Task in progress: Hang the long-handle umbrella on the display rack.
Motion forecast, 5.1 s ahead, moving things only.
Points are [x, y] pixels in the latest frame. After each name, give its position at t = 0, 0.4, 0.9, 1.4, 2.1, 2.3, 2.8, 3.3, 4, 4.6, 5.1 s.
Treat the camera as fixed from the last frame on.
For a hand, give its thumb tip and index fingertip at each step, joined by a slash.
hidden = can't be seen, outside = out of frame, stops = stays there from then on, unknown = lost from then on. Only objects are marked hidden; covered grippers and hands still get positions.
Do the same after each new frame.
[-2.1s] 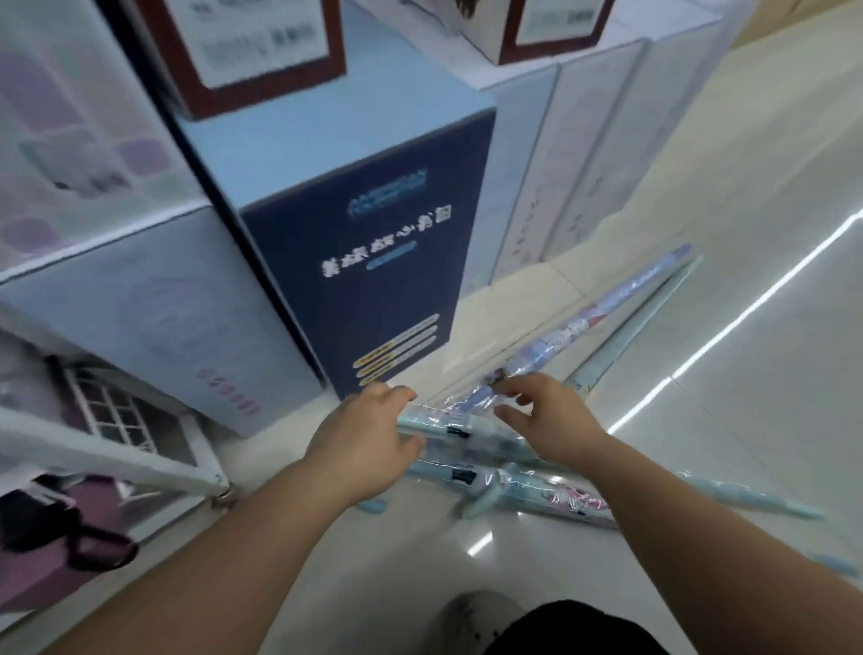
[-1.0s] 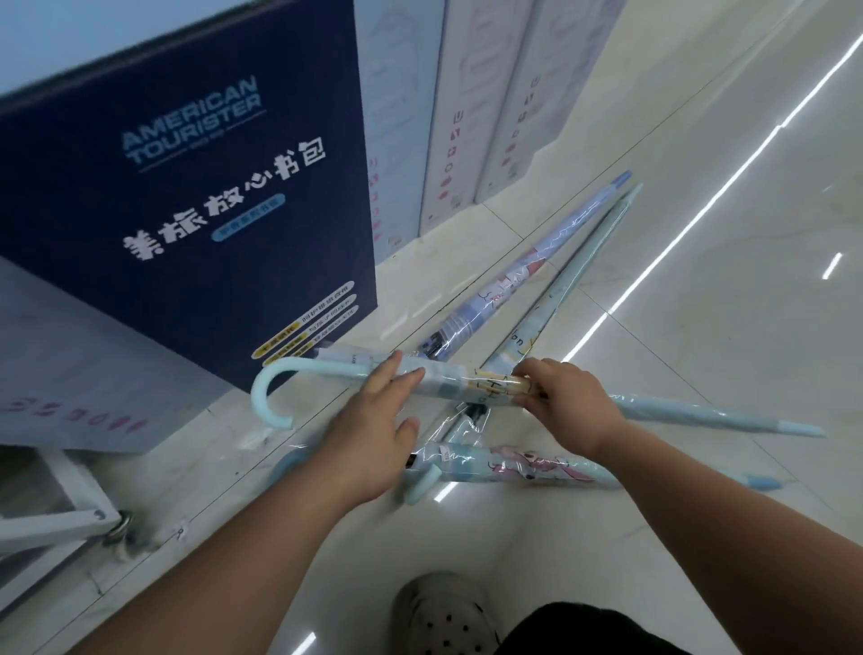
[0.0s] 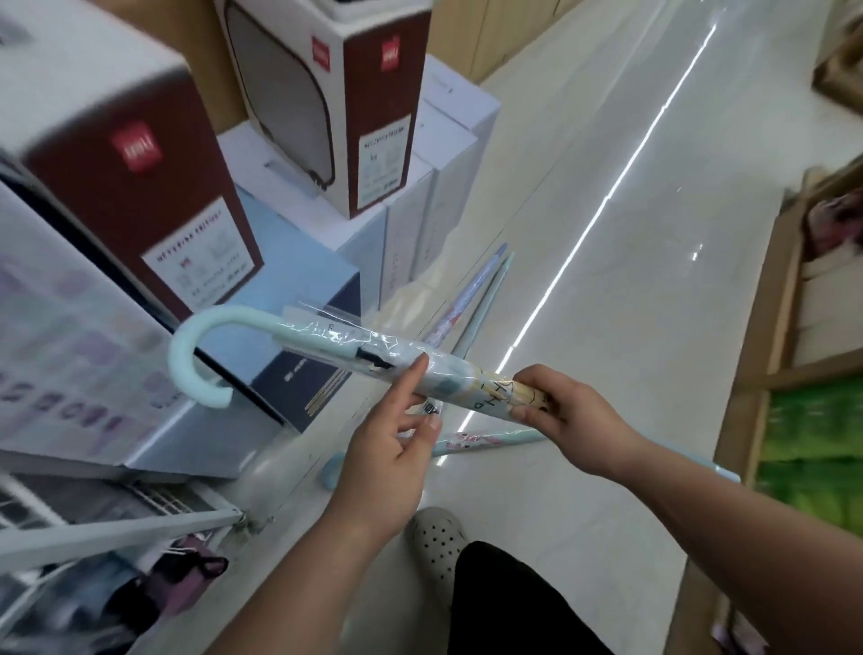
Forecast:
right hand: [515, 409]/[517, 398] [788, 190]/[800, 138] unknown

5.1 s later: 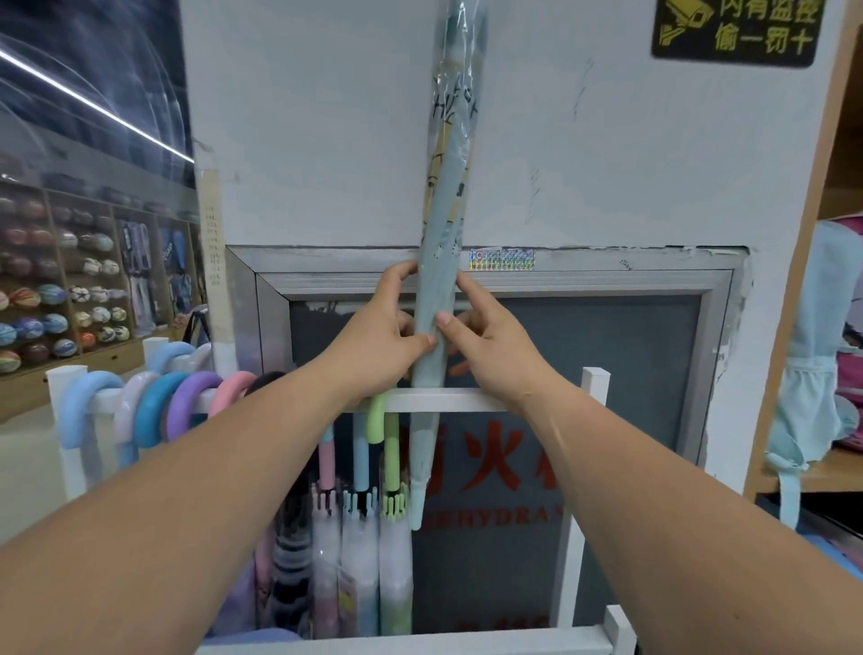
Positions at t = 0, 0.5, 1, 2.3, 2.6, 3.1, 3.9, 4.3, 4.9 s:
mint umbrella with yellow print: [448, 169] [426, 218] [435, 283] [433, 427] [433, 451] [432, 498] [435, 550] [421, 613] [427, 622]
left hand: [441, 333]/[428, 262] [413, 296]/[399, 240] [437, 341]/[436, 273] [438, 359]/[431, 288] [423, 325]/[424, 287] [424, 359]/[435, 314] [465, 263]/[446, 244] [471, 384]/[452, 343] [439, 447]/[431, 366]
right hand: [436, 315]/[444, 265] [432, 351]/[430, 304] [434, 329]/[435, 300] [450, 316]/[449, 294] [444, 336]/[441, 318] [439, 357]/[436, 333] [431, 362]/[431, 335] [457, 349]/[444, 346] [426, 400]/[426, 375]

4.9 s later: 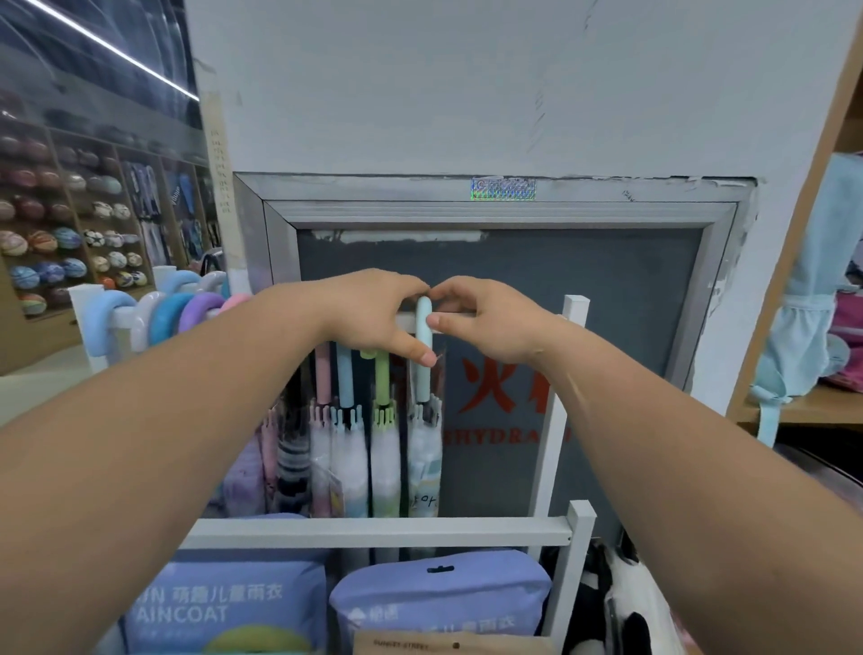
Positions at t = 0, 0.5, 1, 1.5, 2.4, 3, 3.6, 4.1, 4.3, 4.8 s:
mint umbrella with yellow print: [423, 513] [425, 511] [422, 490] stops
left hand: [434, 361]/[430, 292] [380, 358]/[387, 287] [461, 363]/[454, 280] outside outside outside outside outside outside unknown
right hand: [422, 318]/[424, 300] [414, 318]/[411, 291] [501, 344]/[496, 313] outside outside outside outside outside outside unknown

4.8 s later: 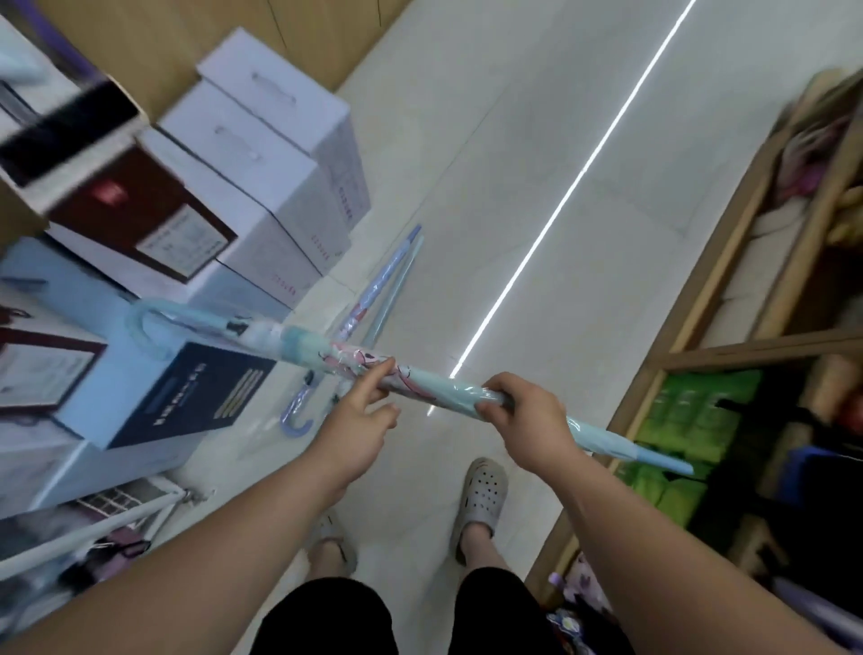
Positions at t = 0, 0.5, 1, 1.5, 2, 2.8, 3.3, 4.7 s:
blue-handled teal umbrella with pink print: [398, 377] outside hidden hidden hidden hidden hidden hidden
right hand: [482, 398]/[482, 396] [342, 353]/[336, 379] unknown

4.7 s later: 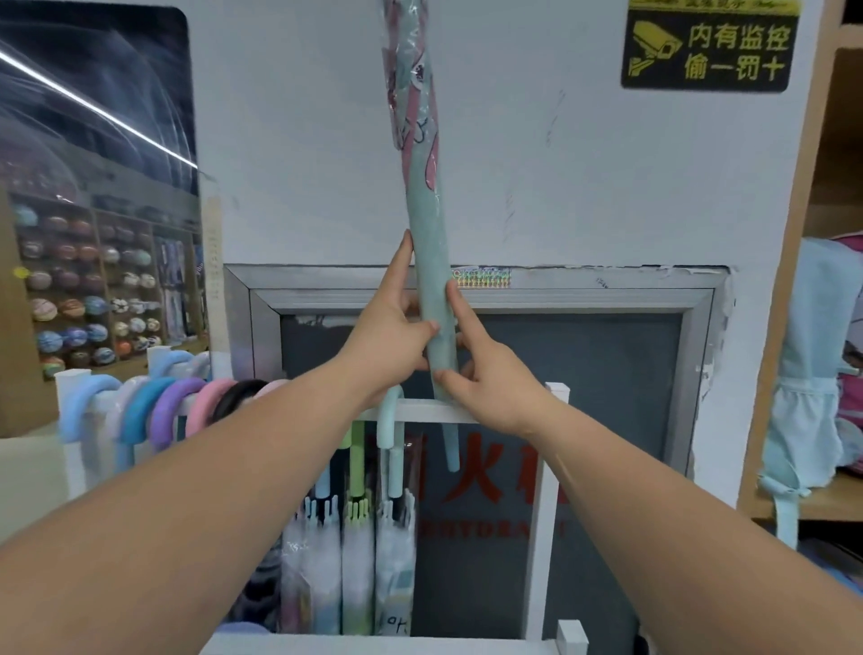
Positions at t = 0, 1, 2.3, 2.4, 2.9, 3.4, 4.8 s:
blue-handled teal umbrella with pink print: [421, 155] [446, 258] [438, 376] [437, 385] [442, 444] [445, 480] [451, 594]
left hand: [438, 322]/[412, 229] [444, 288]/[419, 224] [448, 315]/[420, 239] [449, 327]/[425, 248] [440, 318]/[434, 262] [455, 334]/[436, 262] [462, 353]/[455, 309]
right hand: [439, 365]/[452, 274] [445, 364]/[469, 276] [446, 315]/[461, 255] [446, 295]/[464, 233] [448, 342]/[480, 260] [450, 313]/[465, 274] [469, 350]/[458, 328]

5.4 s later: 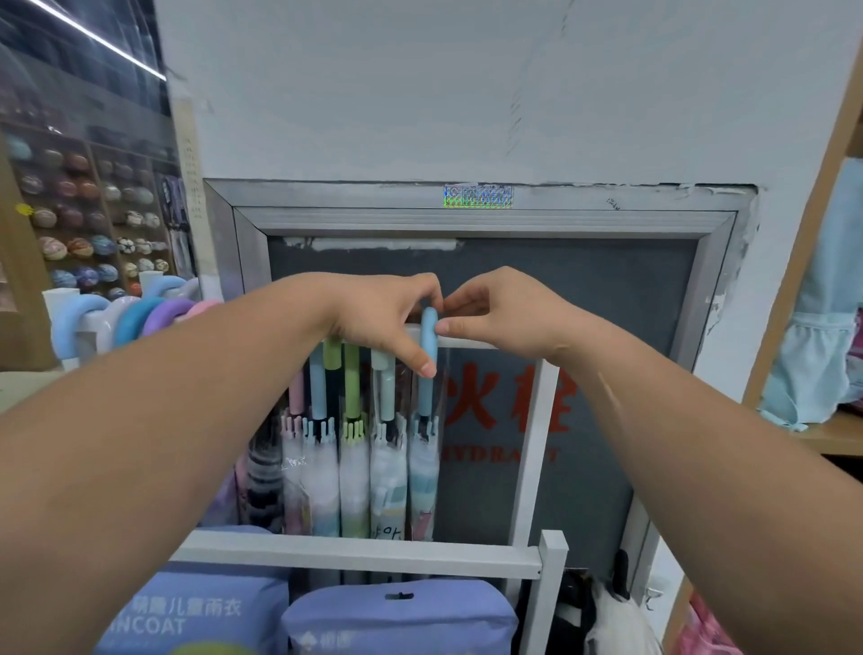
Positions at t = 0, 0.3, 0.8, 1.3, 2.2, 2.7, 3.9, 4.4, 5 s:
blue-handled teal umbrella with pink print: [423, 533] [431, 536] [435, 535] [393, 554] hidden hidden hidden hidden hidden
left hand: [438, 378]/[437, 318] [439, 380]/[441, 312] [392, 370]/[391, 291] [438, 408]/[433, 319] unknown
right hand: [434, 330]/[439, 319] [433, 336]/[436, 322] [415, 347]/[415, 297] [486, 400]/[501, 348] unknown

